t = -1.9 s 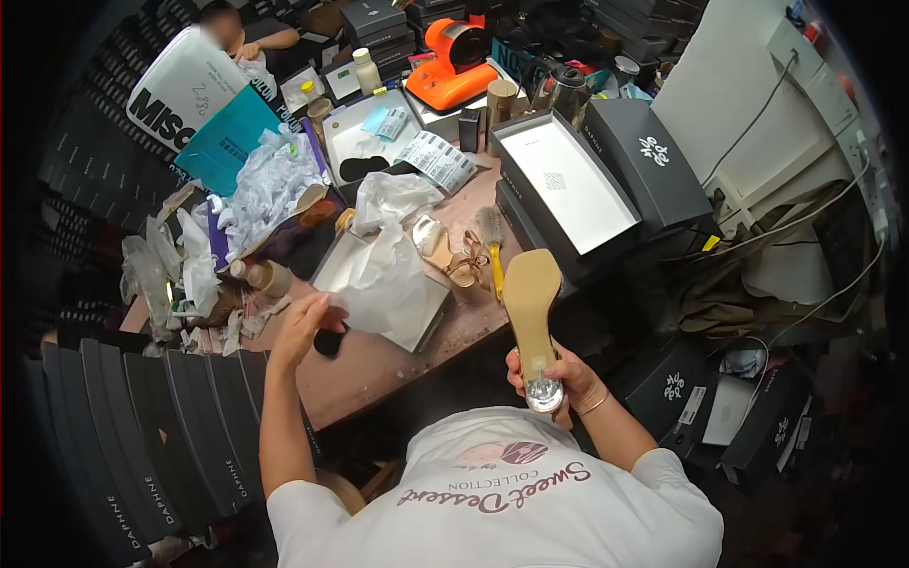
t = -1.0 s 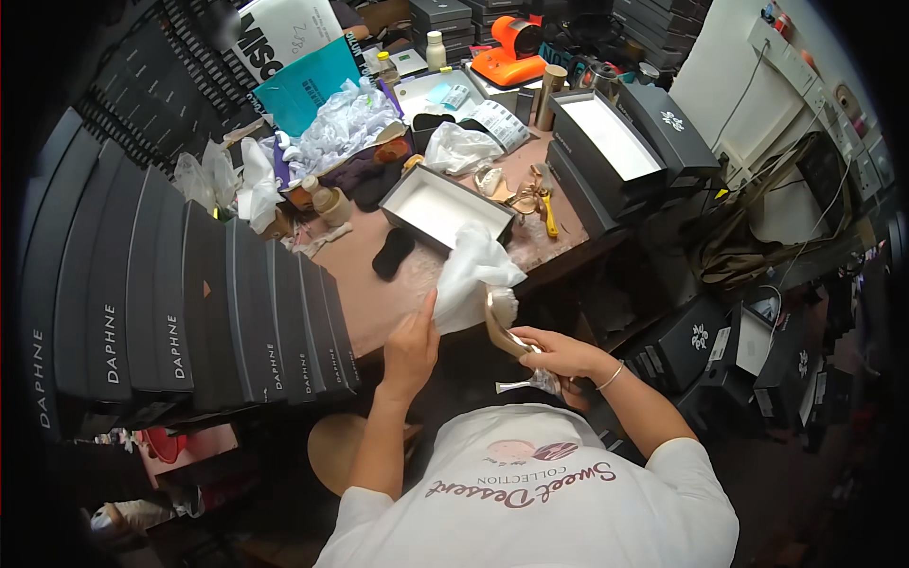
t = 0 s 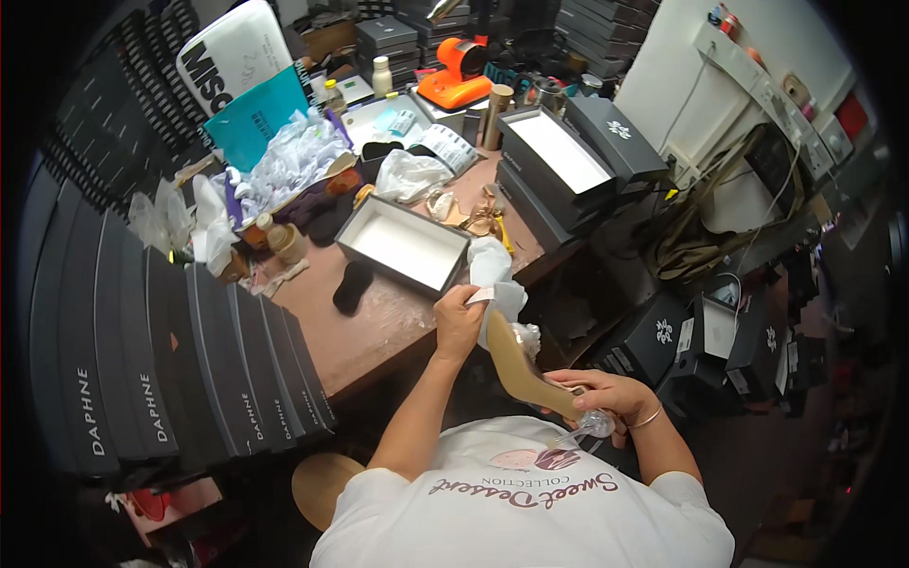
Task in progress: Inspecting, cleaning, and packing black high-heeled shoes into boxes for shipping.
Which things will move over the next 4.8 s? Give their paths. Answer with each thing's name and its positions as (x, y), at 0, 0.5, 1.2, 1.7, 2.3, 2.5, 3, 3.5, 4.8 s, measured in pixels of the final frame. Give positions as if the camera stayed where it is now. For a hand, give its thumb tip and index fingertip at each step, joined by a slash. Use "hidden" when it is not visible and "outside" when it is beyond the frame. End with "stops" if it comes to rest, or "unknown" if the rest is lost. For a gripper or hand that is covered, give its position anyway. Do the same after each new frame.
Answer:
beige clear-heeled sandal: (525, 378) (546, 367) hidden hidden hidden hidden hidden hidden hidden
white shoe dust bag: (494, 281) (525, 314) (519, 276) (531, 203) (488, 170) stops
white shoe dust bag: (411, 173) (411, 173) (411, 173) (411, 173) (414, 180) (404, 176) (410, 183) (434, 160) (425, 206)
left hand: (484, 293)/(481, 290) (491, 341)/(497, 324) (533, 363)/(551, 328) (485, 244)/(477, 228) (406, 192)/(404, 188) (378, 185)/(376, 188) (373, 182)/(373, 185) (416, 181)/(416, 175) (468, 245)/(468, 229)
right hand: (576, 410)/(543, 378) (552, 364)/(535, 342) (529, 279)/(503, 271) (523, 199)/(511, 195) (529, 230)/(524, 222) (471, 246)/(460, 225) (475, 243)/(470, 226) (513, 202)/(481, 203) (437, 239)/(431, 241)

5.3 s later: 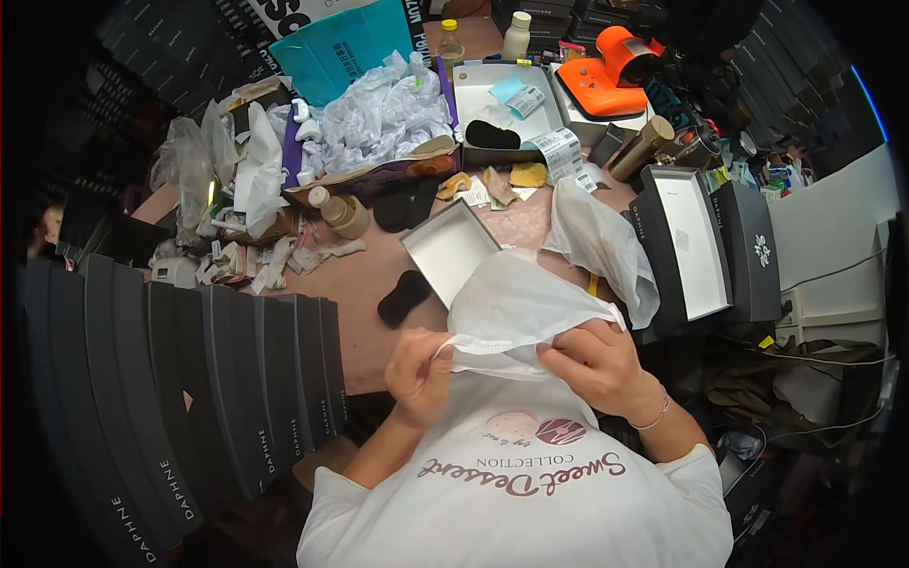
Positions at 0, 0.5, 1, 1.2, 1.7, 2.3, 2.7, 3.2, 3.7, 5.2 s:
white shoe dust bag: (602, 248) (602, 248) (602, 248) (602, 248) (602, 248) (602, 248) (602, 248) (605, 244) (586, 261) (482, 282)
white shoe dust bag: (518, 312) (427, 322) (439, 258) (542, 261) (636, 290) (658, 262) (505, 311) (538, 322) (503, 297) hidden
dark gray shoebox base: (454, 256) (454, 256) (454, 256) (454, 256) (476, 264) (502, 279) (488, 287) stops
left hand: (451, 342)/(451, 335) (318, 293)/(356, 269) (361, 273)/(409, 246) (526, 319)/(520, 292) (497, 325)/(498, 323) (532, 364)/(527, 358) (480, 367)/(478, 361) (525, 312)/(523, 298) (547, 259)/(575, 272) (522, 323)/(493, 306)
right hand: (559, 362)/(552, 351) (460, 307)/(449, 285) (521, 288)/(504, 281) (555, 278)/(535, 263) (645, 291)/(631, 268) (662, 256)/(634, 236) (485, 328)/(490, 308) (633, 280)/(629, 249) (591, 290)/(585, 284) (497, 214)/(496, 198)

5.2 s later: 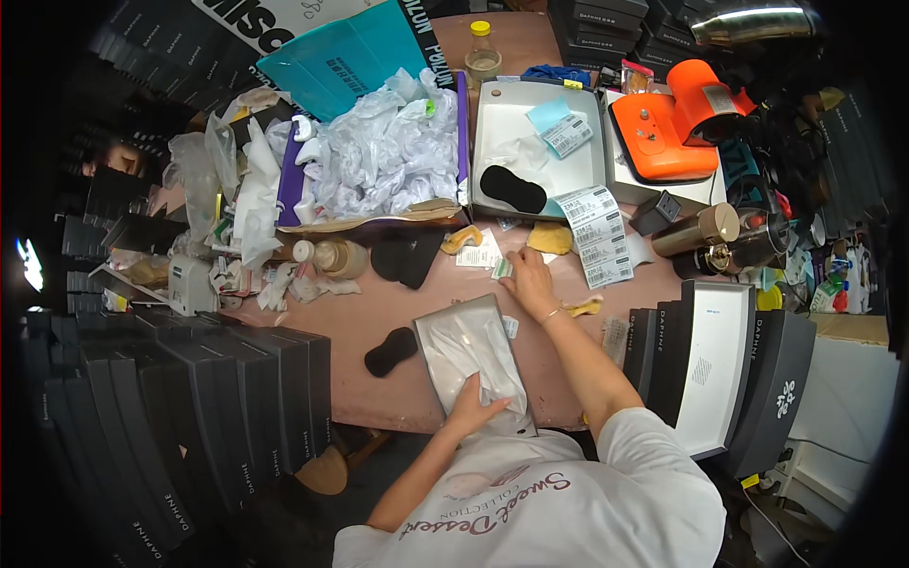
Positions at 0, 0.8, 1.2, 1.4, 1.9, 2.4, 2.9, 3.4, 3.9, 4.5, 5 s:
dark gray shoebox base: (472, 365) (472, 365) (472, 365) (472, 365) (472, 365) (472, 365) (472, 364) (466, 390) (440, 398) (432, 439) (736, 431)
dark gray shoebox lid: (712, 368) (712, 368) (712, 368) (712, 368) (712, 368) (712, 368) (712, 368) (678, 402) (491, 373) (471, 402) (806, 394)
white and green paper tags: (490, 260) (500, 273) (477, 422) (477, 422) (477, 422) (477, 422) (477, 422) (477, 422) hidden hidden hidden
small blue-white desiccant packet: hidden hidden hidden hidden (504, 230) (483, 310) (452, 424) (452, 424) hidden hidden hidden
left hand: (508, 401)/(485, 371) (442, 398)/(430, 379) (463, 394)/(433, 368) (482, 422)/(462, 392) (489, 424)/(486, 414) (432, 407)/(417, 391) (454, 391)/(443, 366) (431, 377)/(433, 369) (433, 383)/(443, 368) (436, 404)/(454, 396) (767, 420)/(759, 369)
right hand: (508, 276)/(511, 258) (504, 289)/(509, 281) (509, 242)/(509, 235) (503, 242)/(504, 242) (514, 243)/(515, 239) (510, 231)/(513, 232) (623, 363)/(651, 343) (667, 479)/(717, 448) (527, 398)/(533, 386) (478, 438)/(508, 402) (657, 498)/(663, 476)

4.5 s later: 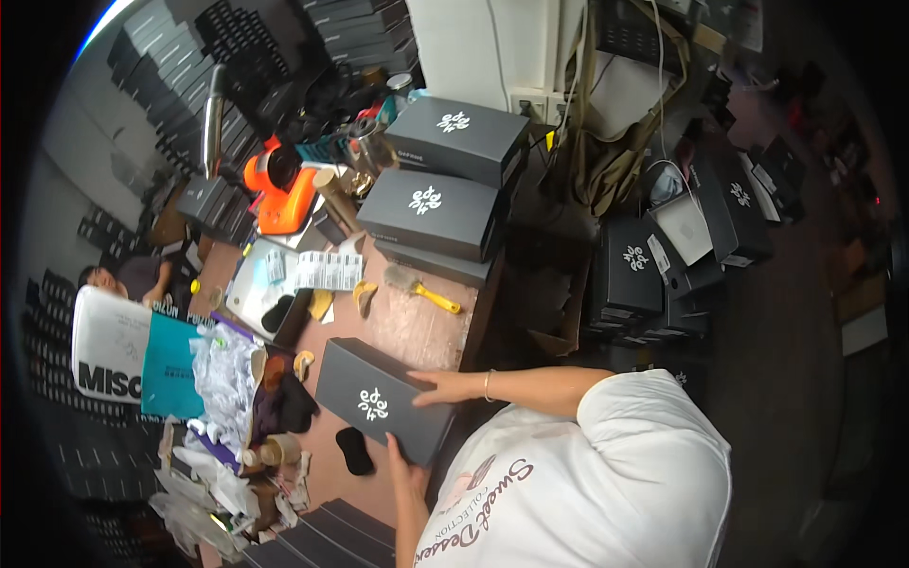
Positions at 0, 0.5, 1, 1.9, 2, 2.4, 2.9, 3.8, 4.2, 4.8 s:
dark gray shoebox base: (405, 443) (459, 168) hidden hidden hidden hidden hidden hidden hidden hidden
dark gray shoebox lid: (381, 399) (403, 111) (420, 111) stops
dark gray shoebox base: hidden hidden hidden (133, 410) (259, 430) (351, 419) (344, 387) (334, 388) (310, 380) (304, 373)
dark gray shoebox lid: hidden hidden hidden hidden (194, 429) (363, 400) (355, 369) (345, 379) (314, 367) (307, 365)
stained yellow-white cleaning rag: (365, 295) (365, 295) (365, 295) (365, 295) (365, 295) (365, 295) (350, 307) (333, 337) (348, 439) (328, 393)
left hand: (387, 431)/(402, 420) (403, 149)/(390, 159) (396, 370)/(388, 359) (373, 552)/(347, 549) (379, 524)/(315, 543) (444, 440)/(390, 473) (426, 416)/(374, 442) (408, 431)/(354, 439) (344, 441)/(354, 428) (362, 423)/(347, 427)
right hand: (418, 405)/(409, 375) (513, 243)/(499, 238) (402, 340)/(386, 335) unknown

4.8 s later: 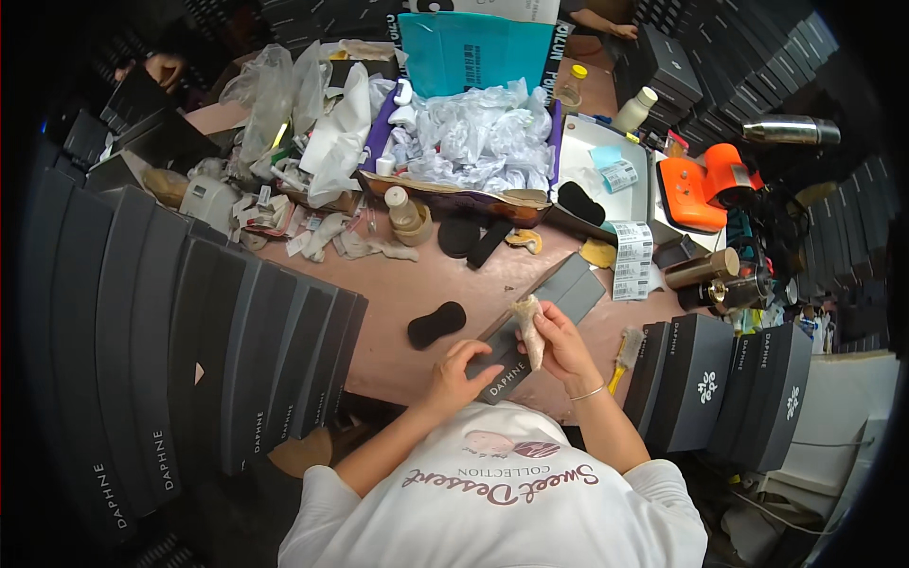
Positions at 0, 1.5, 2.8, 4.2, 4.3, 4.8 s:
dark gray shoebox base: (547, 291) (502, 324) (524, 308) (519, 317) (521, 318) (554, 372)
dark gray shoebox lid: (565, 310) (527, 346) (563, 314) (544, 337) (546, 337) (523, 337)
black peanut-shaped sponge: (436, 324) (436, 324) (436, 324) (438, 315) (424, 289) (416, 277)
stained yellow-white cleaning rag: (528, 328) (464, 183) (526, 313) (606, 307) stops
left hand: (498, 370)/(487, 349) (514, 390)/(507, 351) (498, 408)/(484, 348) (430, 320)/(423, 291) (419, 303)/(412, 277) (535, 425)/(548, 384)
right hand: (538, 314)/(527, 307) (444, 195)/(452, 176) (516, 338)/(517, 332) (568, 335)/(601, 307) (541, 349)/(579, 319) (559, 363)/(555, 350)

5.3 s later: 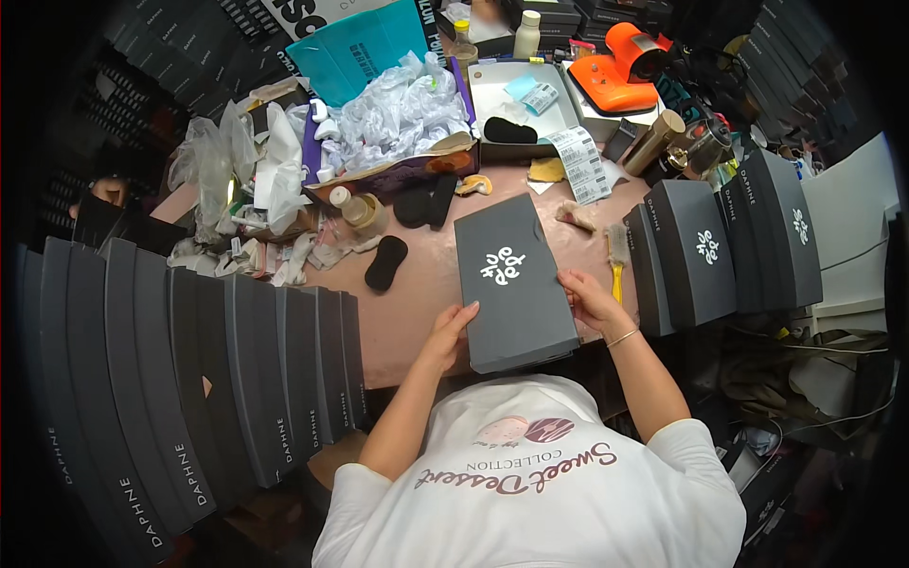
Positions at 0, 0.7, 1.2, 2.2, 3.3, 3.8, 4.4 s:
dark gray shoebox base: (537, 287) (515, 274) stops
dark gray shoebox lid: (513, 284) (417, 331) (400, 319) stops
black pointed high-heeled shoe: hidden (531, 274) (427, 319) (448, 321) (450, 307) (453, 308) (453, 339)
crumpled white paper wad: hidden hidden hidden (452, 310) (528, 248) stops
left hand: (478, 309)/(480, 311) (443, 332)/(434, 317) (409, 301)/(449, 304) (422, 304)/(458, 299) (414, 298)/(467, 298) (416, 300)/(464, 294) (413, 332)/(460, 321)
right hand: (551, 279)/(545, 283) (533, 312)/(539, 301) (536, 342)/(540, 328) (463, 326)/(452, 292) (484, 170)/(481, 146) (477, 114)/(479, 116) (465, 131)/(467, 133)

